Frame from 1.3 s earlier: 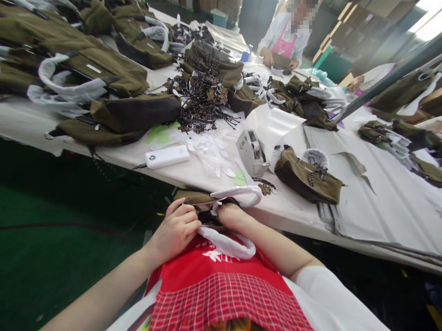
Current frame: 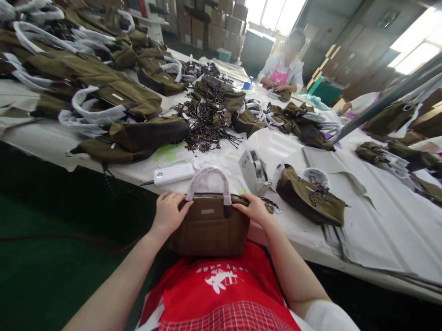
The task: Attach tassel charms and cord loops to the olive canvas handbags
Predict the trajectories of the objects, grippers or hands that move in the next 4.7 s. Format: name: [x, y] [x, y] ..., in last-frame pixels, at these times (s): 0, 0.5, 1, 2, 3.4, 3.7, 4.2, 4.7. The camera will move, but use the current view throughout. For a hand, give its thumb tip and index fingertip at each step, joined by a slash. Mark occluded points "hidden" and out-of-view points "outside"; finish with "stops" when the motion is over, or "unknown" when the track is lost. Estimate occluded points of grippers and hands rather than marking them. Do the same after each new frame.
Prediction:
leopard-print charm with braided cord loop: hidden hidden [204, 145] [228, 198] [219, 212] [220, 212] [231, 212] [255, 225]
left hand: [190, 202]/[186, 202] [189, 207]/[186, 192] [199, 223]/[200, 210] [223, 211]/[224, 213] [220, 213]/[225, 200] [218, 225]/[226, 200] [227, 225]/[236, 204] [241, 221]/[235, 226]
right hand: [236, 207]/[238, 200] [239, 199]/[240, 197] [203, 154]/[203, 154] [269, 181]/[264, 181] [223, 222]/[219, 218] [223, 220]/[219, 219] [235, 216]/[234, 220] [245, 225]/[242, 225]

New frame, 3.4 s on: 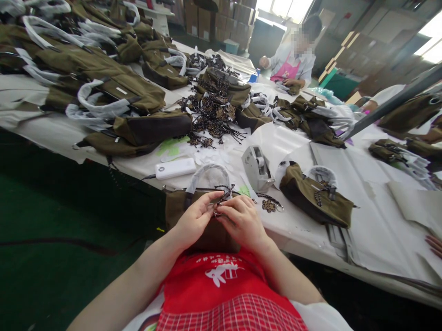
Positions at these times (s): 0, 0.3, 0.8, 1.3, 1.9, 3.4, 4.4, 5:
leopard-print charm with braided cord loop: [218, 207] [218, 207] [229, 208] [252, 221] [236, 227] [239, 210] [237, 201] [239, 209]
left hand: [218, 208]/[224, 195] [215, 219]/[224, 195] [223, 220]/[233, 200] [238, 217]/[232, 221] [236, 221]/[230, 230] [235, 198]/[231, 205] [232, 195]/[229, 201] [225, 199]/[233, 199]
right hand: [221, 217]/[217, 213] [221, 215]/[218, 214] [233, 212]/[231, 216] [243, 222]/[240, 220] [242, 225]/[236, 228] [238, 215]/[239, 214] [249, 194]/[243, 201] [239, 209]/[235, 214]

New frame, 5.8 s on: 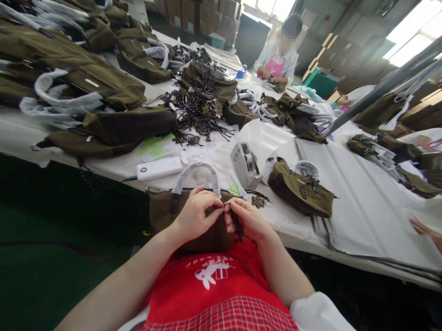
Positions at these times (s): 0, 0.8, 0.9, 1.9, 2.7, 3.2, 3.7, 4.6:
olive canvas handbag with wrapped handles: [194, 223] [198, 224] [197, 225] [196, 228] [193, 232] stops
leopard-print charm with braided cord loop: [233, 213] [236, 198] [232, 199] [225, 197] [219, 202] [218, 206] [222, 200] [211, 209]
left hand: [220, 209]/[222, 212] [222, 190]/[215, 190] [221, 187]/[213, 188] [223, 194]/[214, 195] [225, 194]/[217, 195] [223, 195]/[217, 196] [220, 203]/[216, 202] [215, 196]/[208, 201]
right hand: [231, 203]/[227, 211] [238, 200]/[236, 209] [236, 200]/[234, 209] [225, 201]/[224, 207] [217, 209]/[220, 216] [214, 216]/[215, 218] [231, 213]/[223, 199] [225, 217]/[216, 207]

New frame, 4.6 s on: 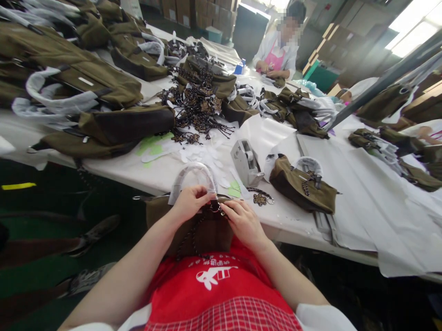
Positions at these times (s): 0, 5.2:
olive canvas handbag with wrapped handles: [193, 230] [174, 233]
olive canvas handbag with dark base: [128, 122] [265, 227]
left hand: [217, 195]/[210, 200] [181, 223]/[179, 205]
right hand: [227, 216]/[218, 206] [292, 216]/[286, 205]

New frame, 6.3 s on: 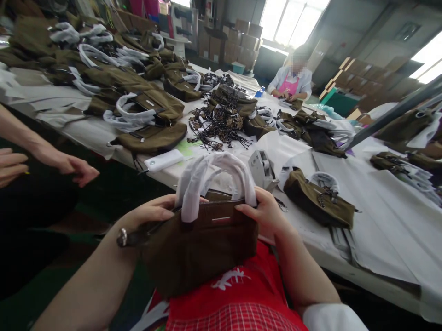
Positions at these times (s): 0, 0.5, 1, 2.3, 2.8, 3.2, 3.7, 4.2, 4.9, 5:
olive canvas handbag with dark base: [202, 245] [221, 231] [232, 230] [224, 238] [226, 235] [225, 235] [226, 236] [227, 236] [230, 237] [231, 239]
left hand: [181, 208]/[199, 205] [216, 203]/[211, 203] [222, 195]/[214, 201] [220, 205]/[221, 205] [217, 206]/[220, 207] [223, 204]/[222, 203] [223, 203]/[224, 202] [221, 201]/[223, 201] [217, 206]/[220, 208] [215, 209]/[217, 212]
right hand: [235, 206]/[243, 206] [278, 216]/[260, 218] [223, 261]/[225, 265] [235, 220]/[233, 223] [229, 222]/[226, 219] [221, 226]/[216, 219] [219, 228]/[214, 220] [219, 242]/[212, 234] [289, 215]/[280, 216] [295, 193]/[288, 197]

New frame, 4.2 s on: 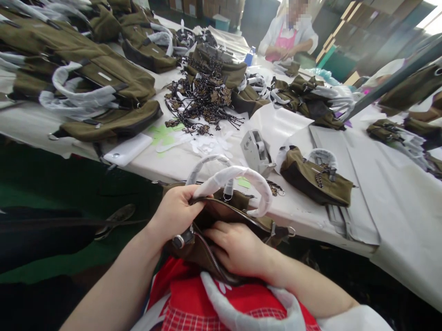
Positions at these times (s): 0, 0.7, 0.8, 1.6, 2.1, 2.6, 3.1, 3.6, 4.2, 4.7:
olive canvas handbag with dark base: [220, 241] [223, 245] [224, 247] [230, 251] [229, 247] [230, 246] [226, 242] [229, 232] [224, 244] [221, 241]
small light-green tag: hidden [252, 173] [252, 173] [245, 178] [245, 178] [245, 178] [245, 177] [292, 198] hidden hidden
left hand: [208, 203]/[212, 201] [205, 210]/[208, 210] [202, 213]/[206, 215] [208, 242]/[212, 248] [207, 237]/[213, 243] [205, 233]/[214, 239] [201, 232]/[214, 235] [218, 207]/[213, 207] [222, 213]/[220, 213] [220, 213]/[219, 213]
right hand: [212, 247]/[203, 238] [293, 219]/[282, 221] [297, 185]/[288, 190] [246, 186]/[246, 187] [249, 180]/[250, 184] [244, 186]/[246, 187] [245, 184]/[245, 186] [292, 199]/[292, 195] [215, 224]/[207, 223] [228, 229]/[225, 224]

